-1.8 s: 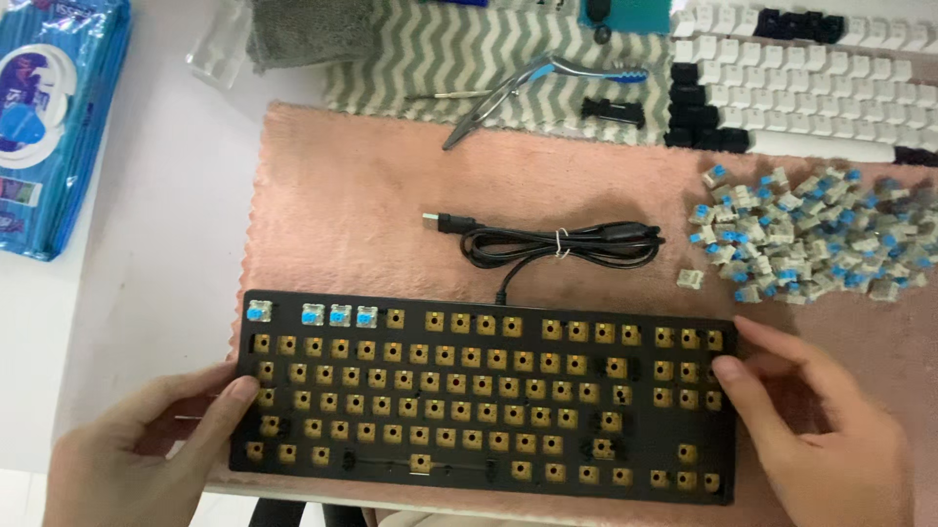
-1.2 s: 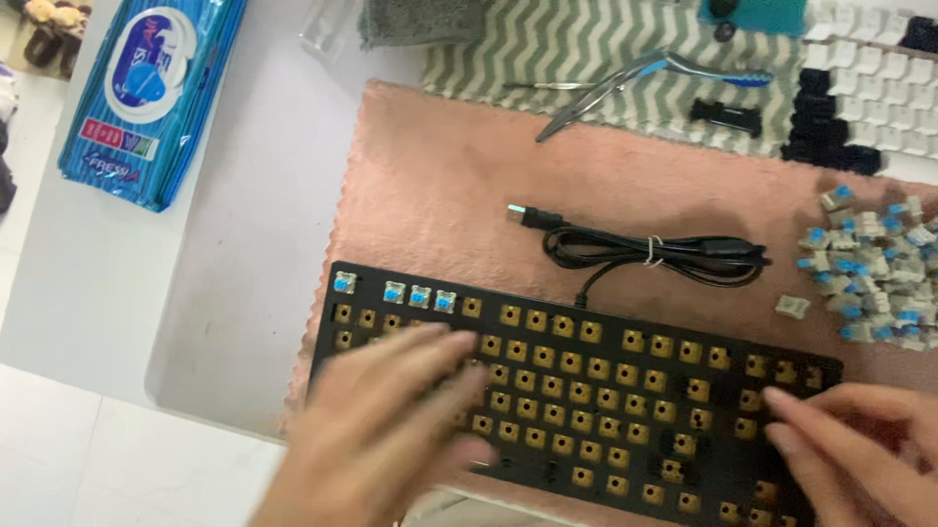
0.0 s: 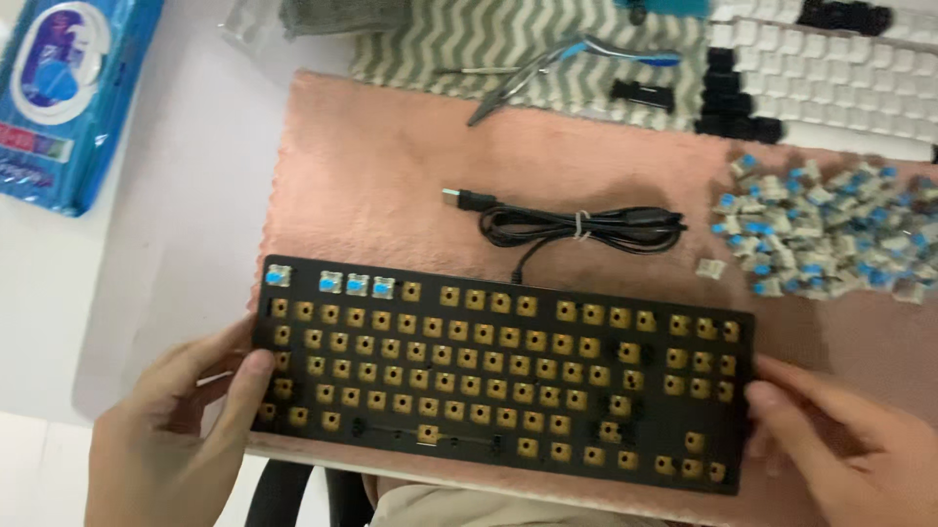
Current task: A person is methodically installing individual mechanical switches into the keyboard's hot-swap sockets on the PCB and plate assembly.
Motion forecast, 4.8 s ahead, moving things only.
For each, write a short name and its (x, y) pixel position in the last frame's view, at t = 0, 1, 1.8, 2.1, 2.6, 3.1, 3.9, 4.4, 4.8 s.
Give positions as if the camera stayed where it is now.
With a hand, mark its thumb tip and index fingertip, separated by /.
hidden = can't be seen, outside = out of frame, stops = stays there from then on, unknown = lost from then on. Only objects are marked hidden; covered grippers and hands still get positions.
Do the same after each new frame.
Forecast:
left hand: (257, 363)/(256, 320) (253, 358)/(247, 322) (238, 363)/(246, 337) (332, 419)/(329, 373) (538, 458)/(554, 345) (580, 471)/(634, 333) (559, 473)/(622, 329) (571, 473)/(633, 320) (429, 350)/(428, 322)
right hand: (757, 390)/(750, 365) (736, 378)/(750, 341) (761, 333)/(782, 298) (772, 354)/(775, 327) (797, 388)/(785, 377) (754, 394)/(757, 352) (790, 389)/(792, 344) (815, 373)/(808, 338) (767, 342)/(749, 311)

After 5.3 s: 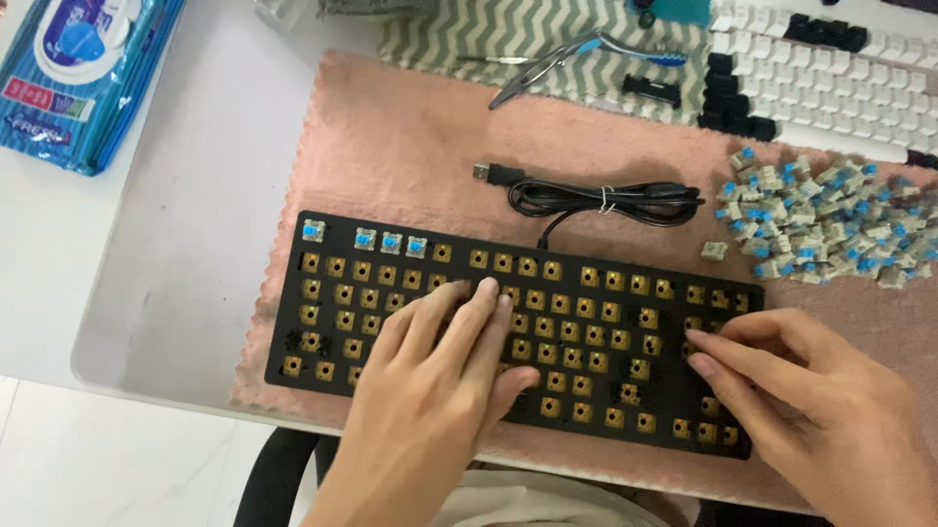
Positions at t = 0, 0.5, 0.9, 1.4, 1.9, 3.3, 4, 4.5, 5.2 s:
small silver precision screwdriver: (495, 60) (495, 60) (495, 60) (495, 60) (495, 60) (495, 60) (495, 60) (493, 58) outside
left hand: (539, 369)/(506, 302) (547, 390)/(521, 350) (571, 417)/(524, 355) (555, 388)/(526, 356) (514, 368)/(484, 302) (234, 227)/(230, 183) (376, 240)/(380, 228) (265, 236)/(261, 241) (222, 243)/(220, 238)
right hand: (712, 371)/(696, 337) (709, 382)/(691, 348) (719, 394)/(695, 345) (748, 378)/(734, 340) (769, 338)/(754, 297) outside (494, 170)/(458, 164) (495, 60)/(496, 55) outside

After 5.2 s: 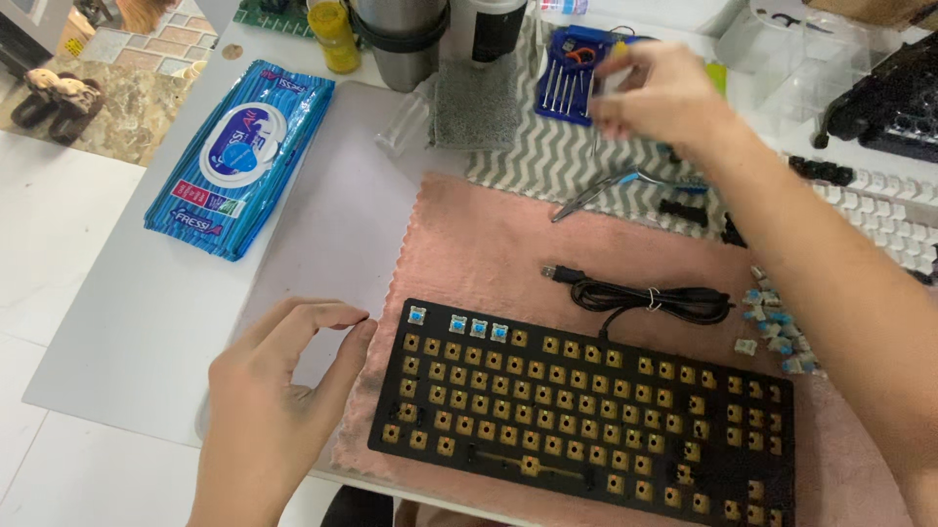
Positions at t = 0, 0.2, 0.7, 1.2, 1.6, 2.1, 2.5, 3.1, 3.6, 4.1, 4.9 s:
small silver precision screwdriver: (596, 129) (597, 131) hidden hidden hidden hidden (613, 200) hidden hidden (586, 30) (433, 314)
tiny black screw: (363, 316) (364, 320) (358, 326) hidden hidden hidden hidden (366, 335) (364, 332) (372, 330) hidden
left hand: (365, 330)/(363, 326) (366, 331)/(363, 326) (360, 330)/(357, 331) (371, 330)/(376, 317) (372, 326)/(372, 312) (373, 329)/(387, 323) (404, 339)/(392, 336) (366, 348)/(364, 338) (365, 343)/(362, 338) (374, 341)/(372, 332) (415, 328)/(410, 334)
right hand: (592, 112)/(597, 78) (589, 124)/(593, 92) (571, 80)/(589, 52) (541, 64)/(557, 48) (557, 68)/(569, 43) (647, 40)/(642, 55) (587, 176)/(577, 207) (551, 49)/(564, 25) (558, 56)/(571, 51) (555, 50)/(570, 35) (449, 323)/(439, 317)

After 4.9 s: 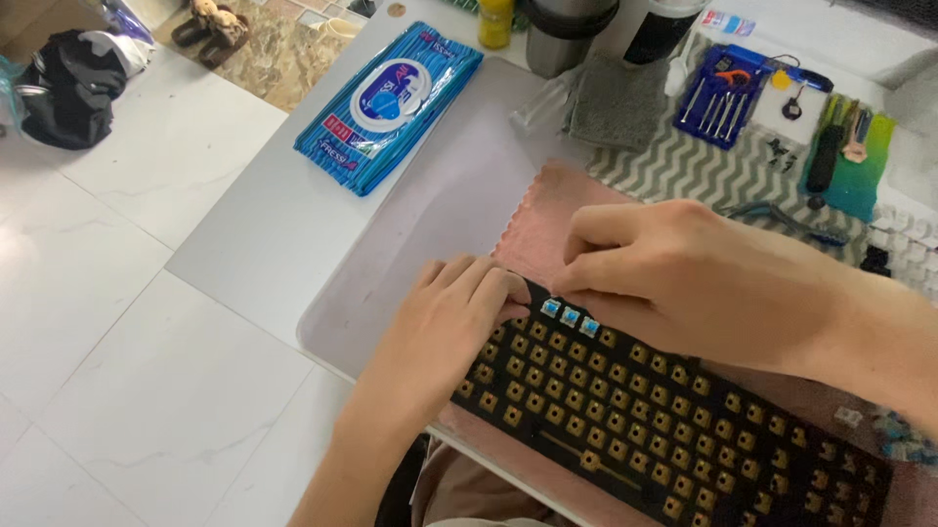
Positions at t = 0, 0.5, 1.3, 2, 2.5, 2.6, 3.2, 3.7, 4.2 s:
small silver precision screwdriver: (557, 290) (519, 284) hidden hidden hidden hidden (578, 265) (834, 262) (850, 174)
left hand: (522, 301)/(515, 306) (527, 308)/(505, 318) (493, 299)/(522, 290) (486, 292)/(522, 279) (508, 292)/(520, 295) (503, 290)/(513, 301) (483, 306)/(534, 273) (590, 353)/(607, 297) (587, 349)/(610, 297)
right hand: (572, 302)/(558, 295) (561, 308)/(552, 324) (563, 258)/(564, 274) (553, 262)/(498, 277) (538, 274)/(526, 280) (547, 262)/(535, 284) (603, 239)/(577, 269) (819, 273)/(803, 257) (820, 168)/(821, 167)

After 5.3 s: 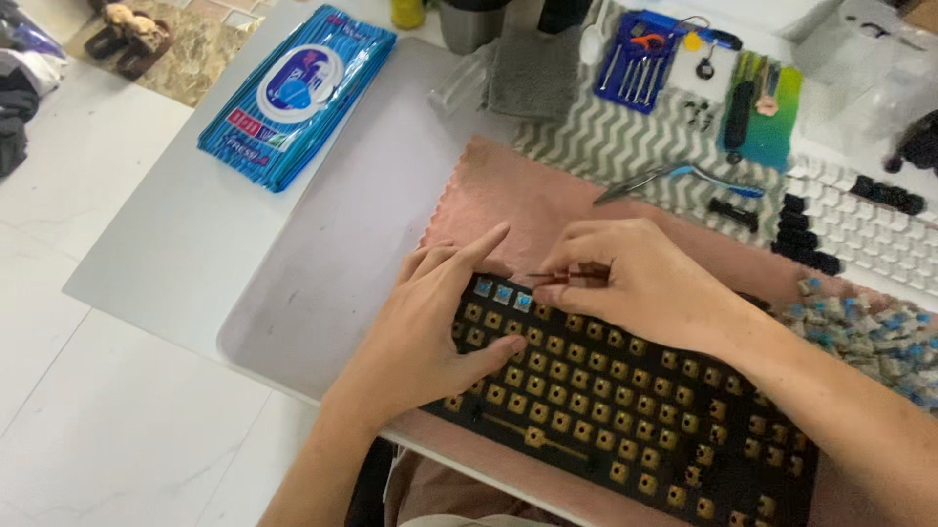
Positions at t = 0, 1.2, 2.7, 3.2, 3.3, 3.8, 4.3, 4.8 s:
small silver precision screwdriver: (566, 274) (564, 297) hidden hidden hidden hidden hidden (649, 198)
left hand: (520, 344)/(507, 225) (518, 351)/(484, 212) (518, 344)/(524, 286) (518, 346)/(521, 285) (517, 343)/(518, 289) (518, 343)/(520, 295) (524, 345)/(518, 293) (529, 345)/(553, 290)
right hand: (534, 295)/(534, 295) (548, 314)/(529, 303) (585, 282)/(560, 299) (558, 295)/(561, 305) (557, 285)/(567, 305) (553, 272)/(562, 284) (560, 292)/(557, 299) (697, 195)/(650, 172)

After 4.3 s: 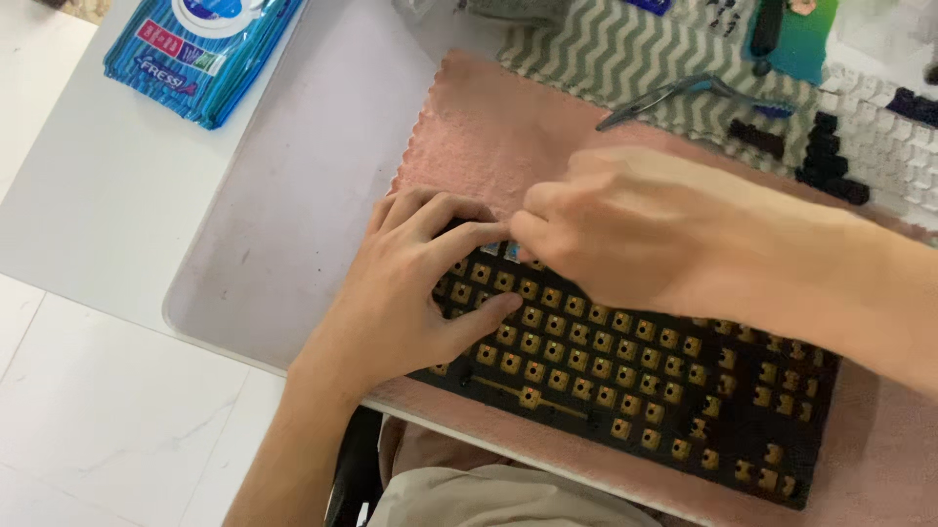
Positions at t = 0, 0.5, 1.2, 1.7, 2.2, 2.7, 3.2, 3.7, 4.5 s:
small silver precision screwdriver: hidden (663, 120) (717, 8) (726, 3) (602, 248) (622, 284) (617, 304) (620, 305) (644, 275)
left hand: (518, 300)/(510, 239) (525, 300)/(551, 235) (541, 283)/(554, 229) (526, 245)/(537, 201) (487, 240)/(505, 211) (456, 238)/(469, 212) (456, 241)/(468, 212) (473, 246)/(482, 221) (612, 342)/(610, 295)
right hand: (558, 236)/(554, 244) (722, 113)/(666, 86) (709, 28)/(710, 20) (729, 9)/(729, 4) (616, 244)/(619, 237) (668, 269)/(625, 260) (628, 273)/(617, 260) (634, 283)/(614, 271) (682, 294)/(662, 277)

